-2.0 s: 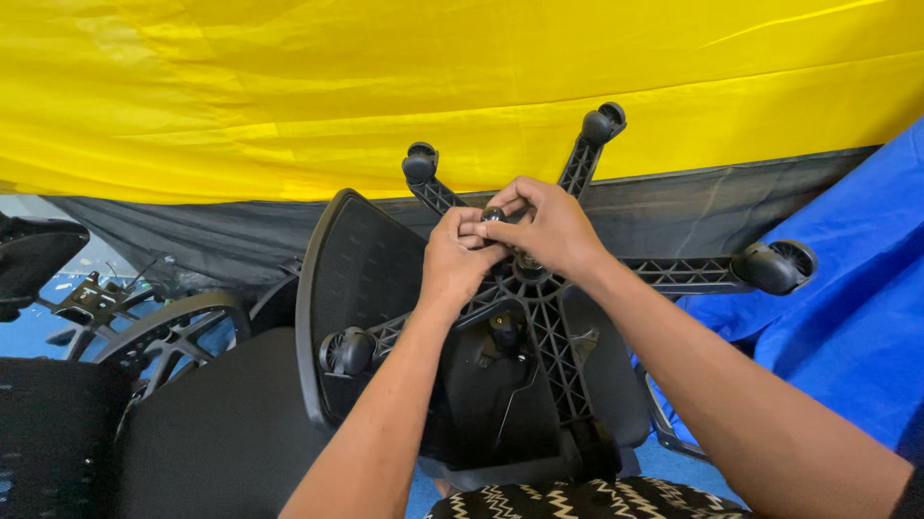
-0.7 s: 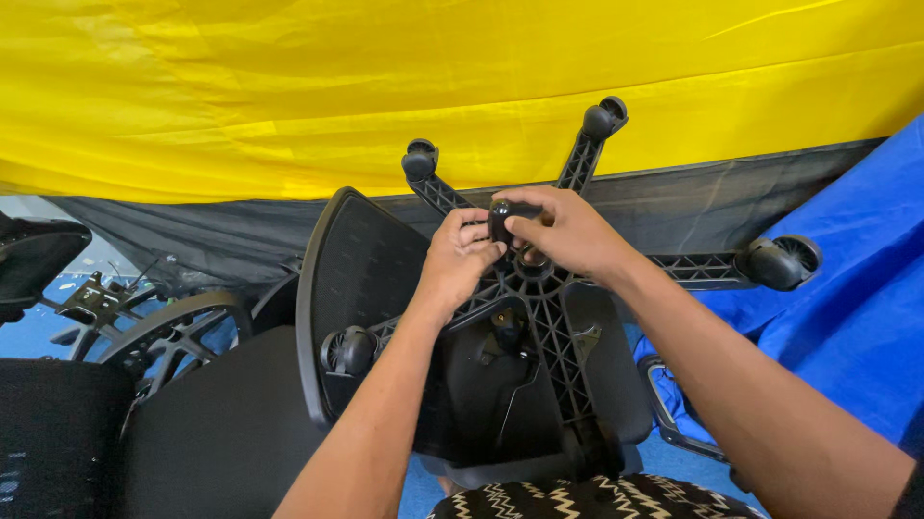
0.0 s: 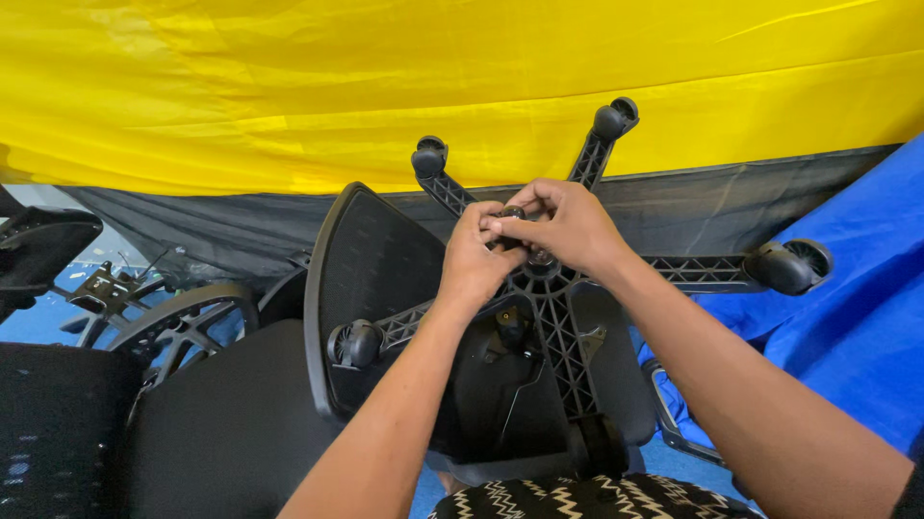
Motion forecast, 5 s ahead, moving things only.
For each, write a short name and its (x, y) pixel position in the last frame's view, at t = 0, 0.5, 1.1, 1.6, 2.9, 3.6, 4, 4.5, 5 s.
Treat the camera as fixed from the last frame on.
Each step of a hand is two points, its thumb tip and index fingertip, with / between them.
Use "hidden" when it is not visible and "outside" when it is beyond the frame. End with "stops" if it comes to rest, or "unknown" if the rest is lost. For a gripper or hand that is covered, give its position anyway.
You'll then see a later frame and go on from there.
left hand: (524, 253)/(501, 210) (518, 262)/(504, 220) (517, 261)/(500, 229) (525, 259)/(507, 227) (501, 252)/(505, 225) (518, 264)/(502, 238) (509, 245)/(501, 219) (515, 251)/(507, 220) (508, 245)/(496, 219)
right hand: (500, 224)/(510, 215) (494, 237)/(513, 215) (501, 229)/(530, 210) (494, 228)/(516, 208) (505, 220)/(491, 190) (500, 231)/(511, 216) (506, 229)/(497, 209) (504, 231)/(495, 211) (511, 227)/(501, 203)

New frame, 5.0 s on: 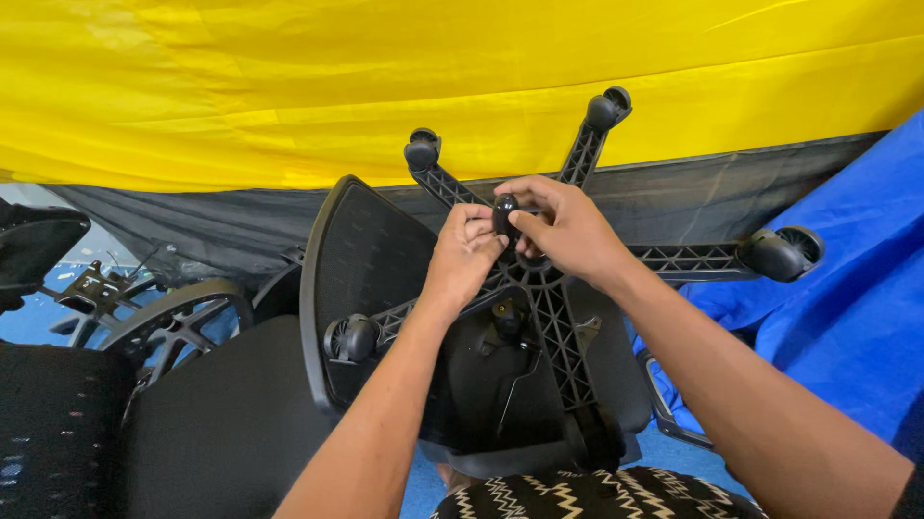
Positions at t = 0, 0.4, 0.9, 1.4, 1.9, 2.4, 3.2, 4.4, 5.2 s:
left hand: (506, 238)/(494, 213) (511, 244)/(498, 216) (513, 235)/(499, 212) (509, 239)/(503, 212) (511, 236)/(501, 205) (503, 242)/(484, 220) (518, 231)/(497, 216) (514, 239)/(512, 218) (520, 247)/(514, 225)
right hand: (510, 221)/(500, 196) (505, 223)/(492, 202) (507, 219)/(500, 189) (508, 217)/(499, 194) (507, 213)/(512, 182) (503, 214)/(503, 181) (500, 206)/(498, 189) (505, 212)/(496, 192) (504, 218)/(520, 205)

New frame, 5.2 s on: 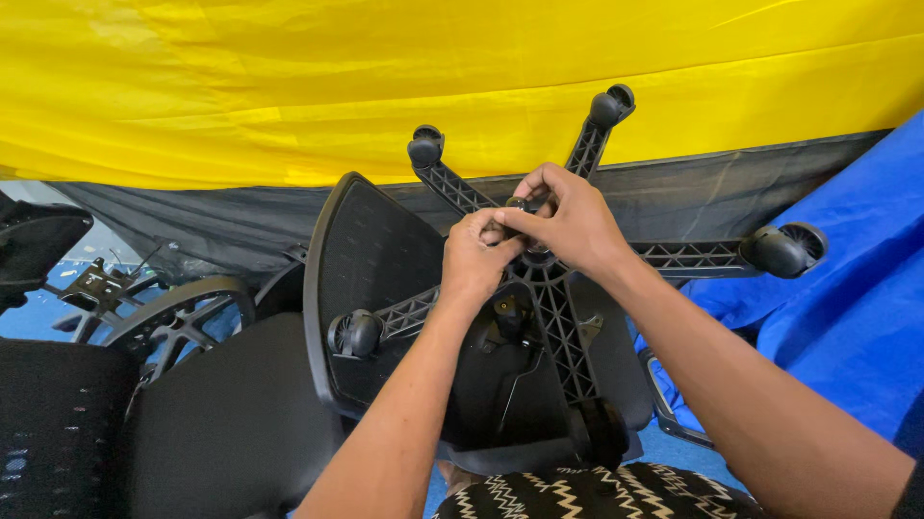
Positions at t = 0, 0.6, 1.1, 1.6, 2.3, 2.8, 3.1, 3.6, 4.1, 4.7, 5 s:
left hand: (521, 245)/(515, 223) (516, 245)/(506, 215) (522, 240)/(500, 210) (522, 241)/(510, 207) (517, 227)/(496, 194) (518, 238)/(518, 211) (522, 242)/(505, 224) (518, 236)/(510, 222) (523, 219)/(527, 207) (511, 226)/(515, 204) (522, 236)/(509, 221)
right hand: (505, 216)/(522, 202) (505, 220)/(518, 197) (499, 212)/(522, 185) (502, 210)/(504, 191) (507, 208)/(501, 171) (505, 208)/(494, 194) (504, 210)/(527, 194) (498, 209)/(516, 191) (512, 198)/(496, 185) (504, 204)/(501, 189) (498, 216)/(506, 190)

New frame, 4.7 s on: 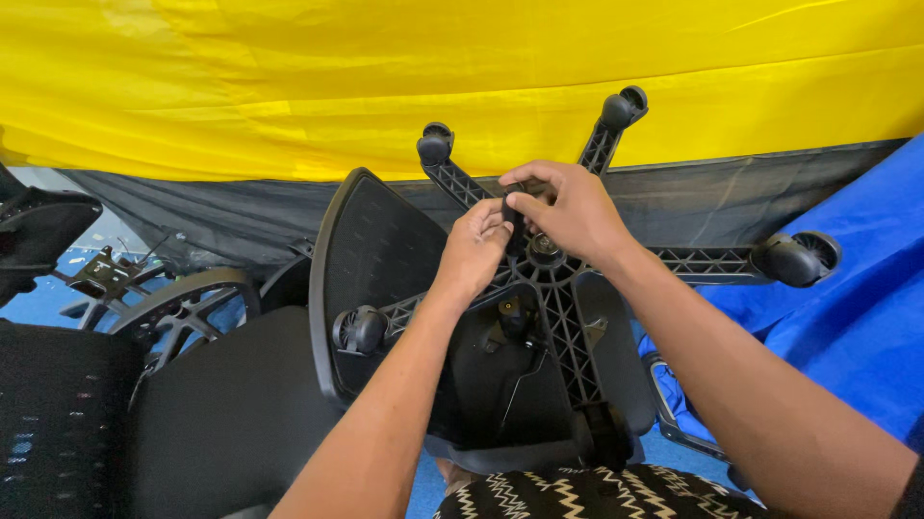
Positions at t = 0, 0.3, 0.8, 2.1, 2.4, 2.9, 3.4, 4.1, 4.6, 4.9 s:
left hand: (515, 226)/(520, 204) (527, 235)/(514, 220) (518, 238)/(506, 209) (523, 233)/(503, 214) (529, 240)/(502, 208) (527, 244)/(514, 216) (517, 235)/(512, 213) (523, 235)/(500, 217) (521, 243)/(501, 219) (517, 245)/(516, 221)
right hand: (509, 203)/(506, 188) (503, 214)/(511, 189) (509, 216)/(528, 195) (509, 209)/(527, 185) (510, 215)/(519, 190) (505, 218)/(516, 196) (513, 217)/(507, 191) (505, 217)/(507, 197) (494, 229)/(508, 213) (503, 217)/(491, 191)

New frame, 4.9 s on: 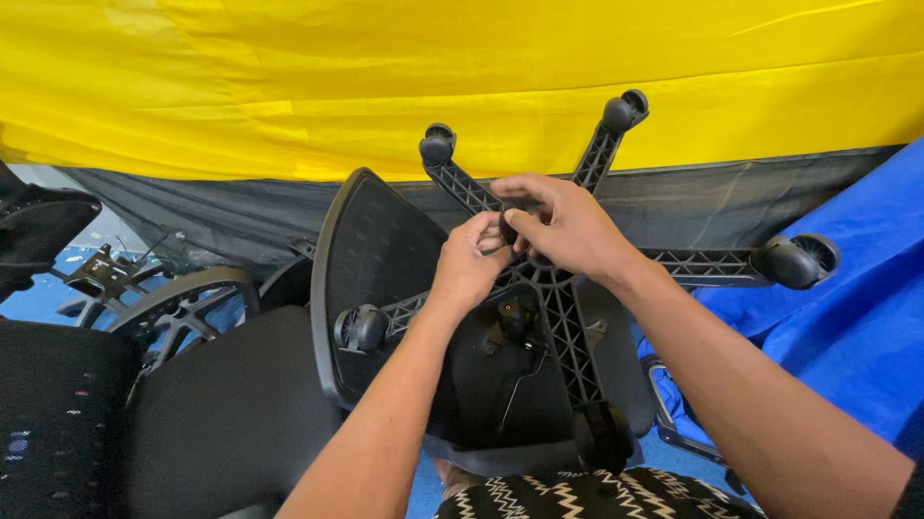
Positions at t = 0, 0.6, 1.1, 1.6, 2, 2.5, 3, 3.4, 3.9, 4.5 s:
black-handled screwdriver: (508, 223) (498, 233) (512, 214) (502, 223) (496, 226) (508, 219) (526, 215) (511, 220) stops
left hand: (519, 247)/(519, 223) (509, 251)/(505, 239) (514, 253)/(507, 227) (515, 248)/(503, 221) (511, 252)/(493, 234) (518, 251)/(506, 229) (526, 254)/(515, 233) (528, 252)/(503, 226) (524, 256)/(503, 221) (519, 254)/(501, 235)
right hand: (506, 218)/(495, 193) (494, 226)/(477, 219) (504, 222)/(512, 204) (486, 232)/(489, 209) (485, 238)/(488, 228) (507, 226)/(517, 214) (516, 221)/(523, 217) (502, 227)/(505, 220) stops

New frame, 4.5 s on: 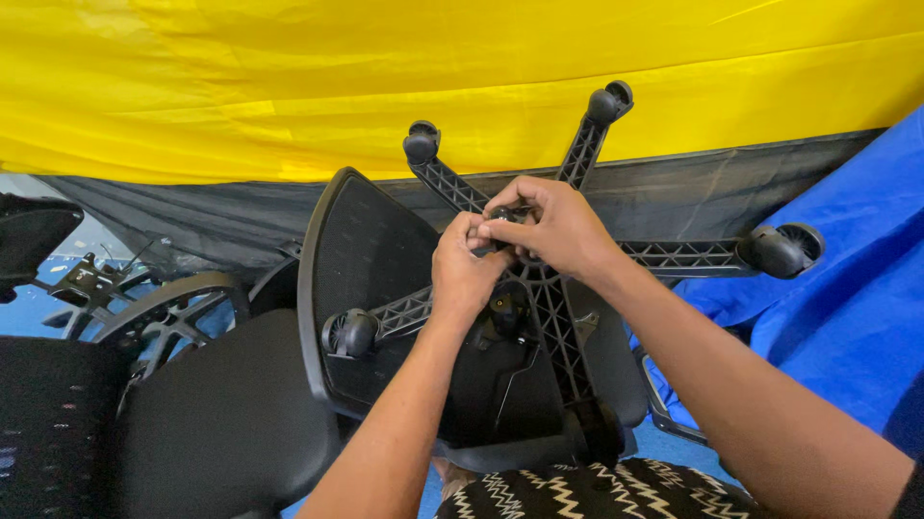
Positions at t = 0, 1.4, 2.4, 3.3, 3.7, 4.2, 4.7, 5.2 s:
left hand: (510, 252)/(492, 233) (509, 242)/(498, 219) (514, 237)/(501, 212) (504, 251)/(491, 231) (505, 241)/(502, 228) (511, 241)/(499, 239) (506, 253)/(491, 235) (513, 248)/(497, 221)
right hand: (489, 228)/(492, 218) (509, 211)/(502, 201) (500, 214)/(514, 196) (481, 226)/(504, 212) (496, 210)/(486, 196) (489, 222)/(501, 196) (481, 235)/(511, 212) (493, 224)/(480, 204)

